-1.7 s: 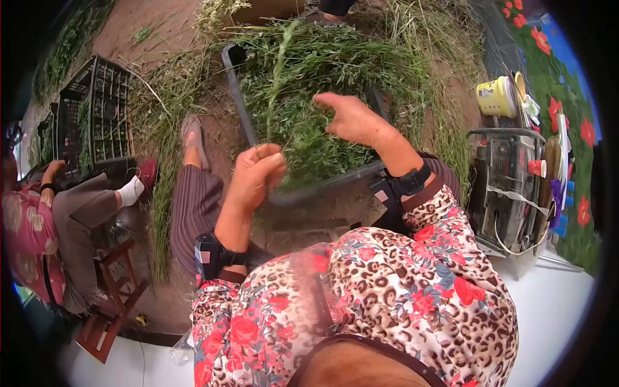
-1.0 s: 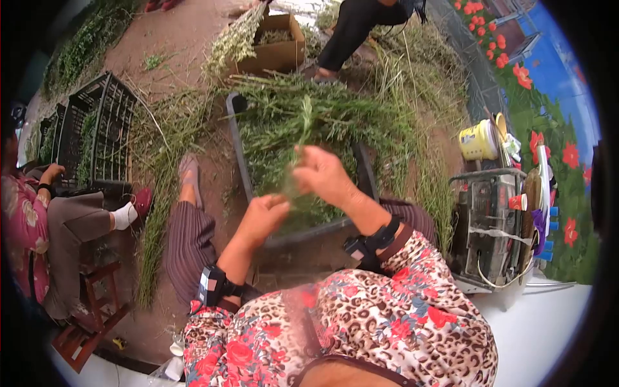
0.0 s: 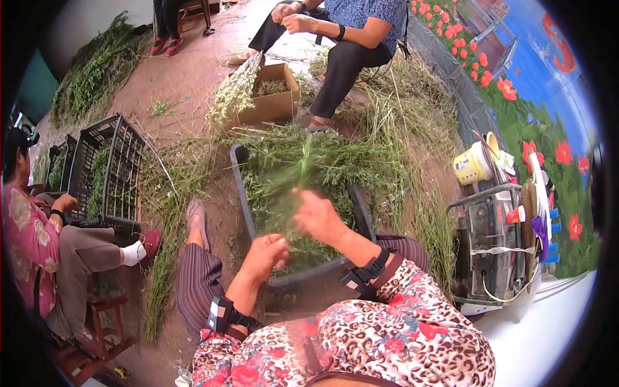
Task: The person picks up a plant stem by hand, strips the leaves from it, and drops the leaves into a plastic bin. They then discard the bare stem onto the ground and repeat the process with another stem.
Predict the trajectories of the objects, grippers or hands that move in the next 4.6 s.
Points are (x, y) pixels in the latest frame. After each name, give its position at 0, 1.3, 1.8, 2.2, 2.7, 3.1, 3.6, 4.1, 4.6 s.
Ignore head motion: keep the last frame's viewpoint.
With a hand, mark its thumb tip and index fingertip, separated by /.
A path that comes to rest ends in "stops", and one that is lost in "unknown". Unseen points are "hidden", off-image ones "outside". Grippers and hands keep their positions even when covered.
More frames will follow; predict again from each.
thin green plant stem with leafy tip: (298, 192) (287, 207) (291, 205) (290, 202) (283, 207) (285, 210) (287, 210) stops
right hand: (298, 217)/(293, 192) (285, 217)/(290, 190) (292, 213)/(290, 191) (298, 204)/(299, 181) (294, 211)/(291, 188) (287, 221)/(286, 193) (290, 219)/(288, 193) (300, 200)/(301, 182) (298, 205)/(299, 184)

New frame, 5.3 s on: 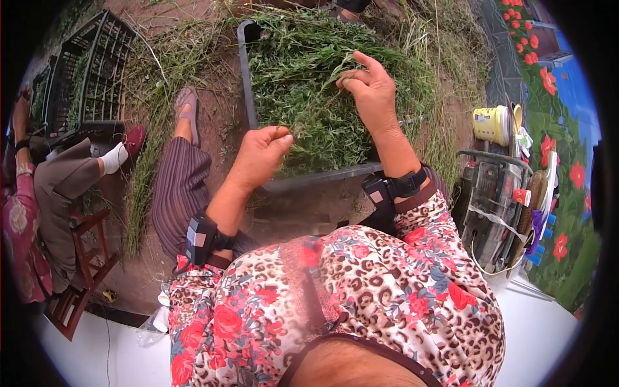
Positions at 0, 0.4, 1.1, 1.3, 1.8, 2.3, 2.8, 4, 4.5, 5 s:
thin green plant stem with leafy tip: (317, 104) (321, 103) (319, 107) (320, 107) (322, 108) (326, 110) (328, 108) (330, 115) (332, 115) (331, 109)
left hand: (289, 139)/(292, 143) (293, 141)/(296, 143) (295, 145)/(297, 148) (294, 144)/(295, 148) (296, 145)/(294, 154) (300, 148)/(291, 160) (299, 145)/(294, 156) (294, 155)/(301, 159) stops
right hand: (349, 80)/(354, 57) (341, 83)/(346, 58) (336, 92)/(337, 59) (340, 91)/(344, 61) (352, 83)/(346, 57) (347, 93)/(346, 62) (348, 92)/(350, 60) (360, 89)/(348, 57) (361, 86)/(350, 56) (352, 84)/(355, 56)

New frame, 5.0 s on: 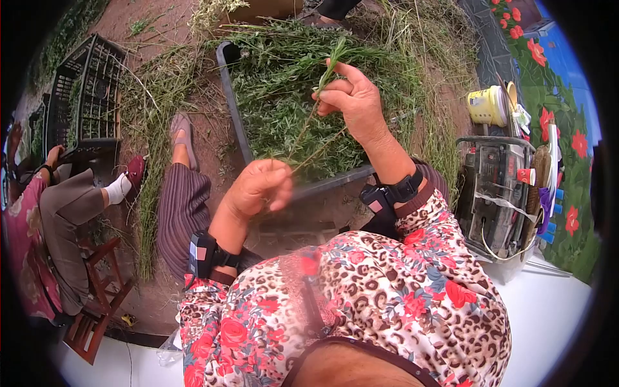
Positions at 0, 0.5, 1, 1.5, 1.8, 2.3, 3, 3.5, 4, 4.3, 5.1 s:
thin green plant stem with leafy tip: (309, 122) (314, 116) (312, 116) (315, 118) (316, 115) (319, 115) (319, 117) (316, 117) (324, 119) (314, 113) (325, 114)
left hand: (279, 171)/(286, 175) (278, 174)/(282, 177) (280, 172)/(283, 176) (284, 173)/(285, 178) (281, 174)/(279, 181) (286, 171)/(281, 182) (285, 172)/(282, 180) (281, 171)/(277, 179) (278, 175)/(275, 184) (273, 175)/(272, 184) (282, 174)/(282, 183)
right hand: (325, 94)/(326, 64) (356, 70)/(361, 48) (341, 88)/(334, 59) (338, 88)/(341, 57) (368, 69)/(374, 45) (349, 83)/(348, 56) (348, 83)/(351, 60) (350, 78)/(351, 56) (364, 84)/(353, 54) (403, 61)/(398, 35) (355, 82)/(352, 49)

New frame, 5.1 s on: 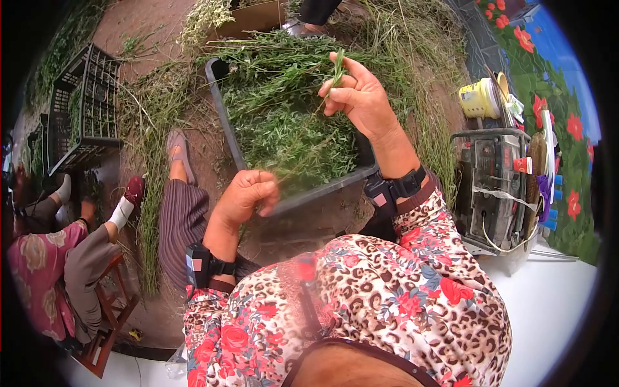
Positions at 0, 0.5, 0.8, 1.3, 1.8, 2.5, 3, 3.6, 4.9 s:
thin green plant stem with leafy tip: (309, 124) (307, 123) (308, 123) (301, 120) (309, 124) (316, 123) (307, 117) (308, 118) (297, 117)
left hand: (272, 184)/(273, 192) (272, 184)/(273, 192) (271, 181)/(273, 186) (269, 182)/(268, 190) (275, 182)/(271, 194) (270, 180)/(270, 188) (272, 179)/(269, 187) (272, 180)/(269, 190) (269, 171)/(266, 181)
right hand: (335, 90)/(331, 57) (336, 84)/(335, 56) (337, 86)/(341, 57) (335, 86)/(330, 66) (336, 88)/(334, 59) (360, 75)/(357, 49) (336, 89)/(331, 61) (344, 80)/(342, 56) (326, 92)/(326, 63)

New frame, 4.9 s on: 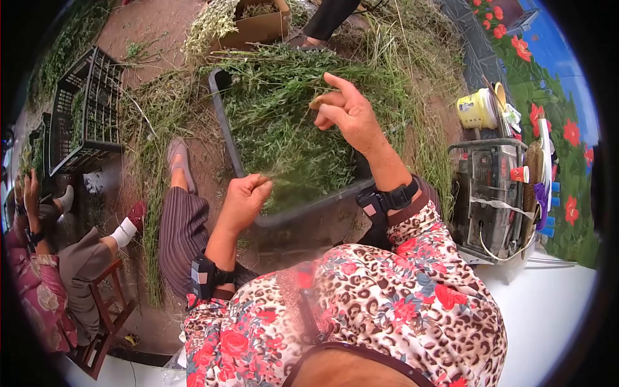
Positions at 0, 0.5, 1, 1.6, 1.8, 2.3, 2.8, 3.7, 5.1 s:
thin green plant stem with leafy tip: (298, 131) (302, 134) (295, 141) (286, 133) (286, 137) (278, 144) (261, 189) (454, 145) hidden
left hand: (269, 183)/(267, 192) (269, 187)/(264, 192) (267, 185)/(260, 191) (266, 182)/(265, 191) (266, 182)/(266, 189) (259, 176)/(262, 179) (236, 161)/(239, 154) (230, 157)/(240, 151) (230, 160)/(229, 157)
right hand: (326, 107)/(327, 79) (333, 104)/(329, 81) (319, 115)/(317, 87) (329, 103)/(329, 80) (315, 114)/(316, 88) (327, 104)/(326, 86) (273, 204)/(272, 204) (459, 148)/(453, 142) (436, 150)/(428, 135)

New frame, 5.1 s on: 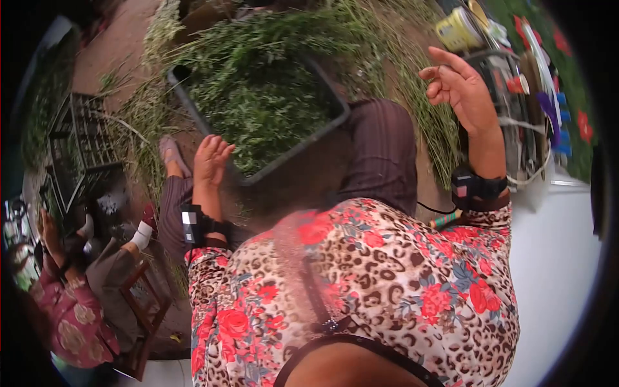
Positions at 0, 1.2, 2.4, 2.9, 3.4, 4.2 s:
bushy green plant stem: hidden (273, 51) (238, 73) (205, 112) (198, 128) (213, 121)
left hand: (214, 139)/(213, 136) (230, 135)/(235, 126) (211, 132)/(223, 127) (199, 136)/(215, 119) (212, 152)/(223, 134) (238, 153)/(244, 141)
right hand: (443, 71)/(429, 54) (283, 62)/(268, 56) (244, 55)/(220, 45) (231, 153)/(212, 139) (224, 157)/(190, 145) (220, 125)/(220, 84)

